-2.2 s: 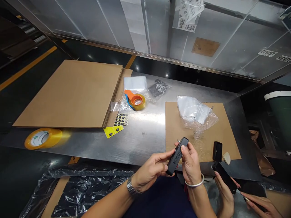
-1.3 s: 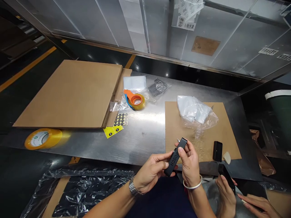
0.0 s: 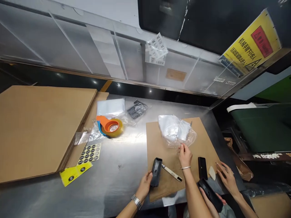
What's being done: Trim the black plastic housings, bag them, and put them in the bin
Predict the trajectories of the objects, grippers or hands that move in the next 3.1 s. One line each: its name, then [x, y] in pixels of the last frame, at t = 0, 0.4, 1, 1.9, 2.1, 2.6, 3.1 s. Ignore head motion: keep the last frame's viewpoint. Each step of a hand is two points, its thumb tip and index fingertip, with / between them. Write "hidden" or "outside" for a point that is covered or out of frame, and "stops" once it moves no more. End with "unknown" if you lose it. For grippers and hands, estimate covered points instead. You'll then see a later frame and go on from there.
black plastic housing: [156, 172] hidden hidden [158, 178] [158, 178] [158, 178] [156, 175]
small clear plastic bag: hidden hidden [177, 136] [169, 151] [162, 160] [154, 169] [146, 165]
right hand: [219, 171]/[222, 165] [167, 131]/[168, 128] [176, 128]/[176, 132] [212, 171]/[209, 167] [172, 157]/[172, 161] [155, 169]/[158, 172] [154, 173]/[155, 170]

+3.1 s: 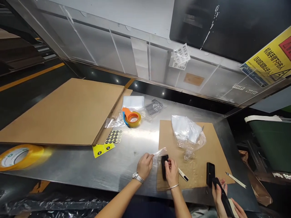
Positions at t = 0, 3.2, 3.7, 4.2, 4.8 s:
black plastic housing: hidden hidden [202, 173] [203, 170] [185, 168]

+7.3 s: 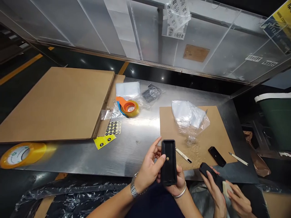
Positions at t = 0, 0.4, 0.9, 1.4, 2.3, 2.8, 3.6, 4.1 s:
black plastic housing: [168, 162] [164, 171] [160, 171] [152, 179] [154, 189] [160, 174] [154, 166] [155, 167]
left hand: [164, 153]/[161, 138] [157, 146]/[162, 144] [152, 148]/[157, 138] [154, 146]/[167, 153] [160, 154]/[169, 171] [154, 153]/[164, 154] [143, 144]/[155, 143] [143, 146]/[154, 142]
right hand: [180, 166]/[170, 166] [174, 171]/[153, 172] [169, 171]/[153, 175] [156, 181]/[160, 151] [163, 161]/[159, 159] [167, 160]/[167, 162] [162, 165]/[159, 161] [163, 167]/[159, 163]

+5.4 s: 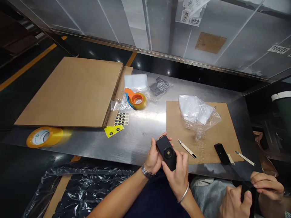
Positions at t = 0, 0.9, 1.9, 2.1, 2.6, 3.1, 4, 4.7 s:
black plastic housing: [167, 153] [171, 146] [175, 141] [175, 148] [175, 148] [175, 148] [175, 148] [171, 151]
small clear plastic bag: hidden hidden [201, 107] [197, 118] [183, 132] [180, 140] [170, 139] [170, 135]
left hand: [154, 138]/[166, 133] [175, 142]/[170, 134] [173, 136]/[172, 131] [183, 133]/[184, 132] [176, 131]/[178, 130] [171, 136]/[167, 130] [164, 136]/[166, 134] [164, 137]/[166, 136]
right hand: [165, 162]/[172, 150] [179, 147]/[176, 145] [210, 124]/[213, 121] [253, 148]/[244, 144] [187, 140]/[190, 134] [182, 143]/[183, 146] [183, 144]/[181, 144] [175, 152]/[172, 155]

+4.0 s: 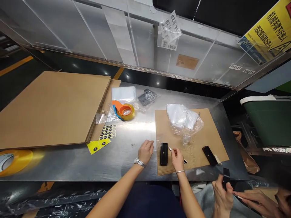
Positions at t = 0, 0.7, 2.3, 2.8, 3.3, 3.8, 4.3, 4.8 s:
black plastic housing: [164, 154] [160, 159] [156, 153] [142, 134] [142, 135] [141, 137] stops
black plastic housing: [210, 156] [210, 156] [210, 156] [210, 156] [201, 151] [170, 151] [161, 149] [160, 148]
small clear plastic bag: [158, 145] [158, 142] [157, 152] [143, 136] [143, 135] [140, 138] stops
left hand: [152, 144]/[155, 142] [153, 145]/[156, 145] [156, 149]/[157, 149] [144, 134]/[140, 131] [145, 136]/[138, 131] [170, 147]/[173, 151] [155, 140]/[166, 145] [152, 141]/[165, 145]
right hand: [171, 150]/[170, 151] [164, 159]/[162, 164] [159, 158]/[158, 161] unknown

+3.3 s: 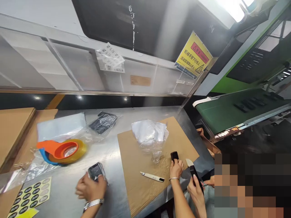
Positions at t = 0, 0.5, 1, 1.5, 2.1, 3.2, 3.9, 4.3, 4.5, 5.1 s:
black plastic housing: [175, 159] [140, 177] [127, 181] [126, 180] [124, 184] [135, 200] [135, 211] [133, 216] [135, 206] [140, 200]
small clear plastic bag: [98, 174] [92, 180] stops
left hand: [102, 174]/[91, 171] [131, 175]/[137, 178] [109, 176]/[125, 176] [102, 181]/[124, 177] [101, 183]/[121, 182] [113, 195]/[127, 192] [122, 196]/[135, 207] [123, 198]/[135, 210] [124, 199]/[132, 191] [126, 201]/[134, 187]
right hand: [169, 161]/[171, 157] [133, 182]/[129, 179] [132, 186]/[130, 189] [117, 207]/[126, 191] [124, 194]/[124, 198] [130, 176]/[132, 184] [124, 199]/[123, 183] [129, 186]/[124, 186] [142, 174]/[137, 171] [137, 179]/[136, 175]

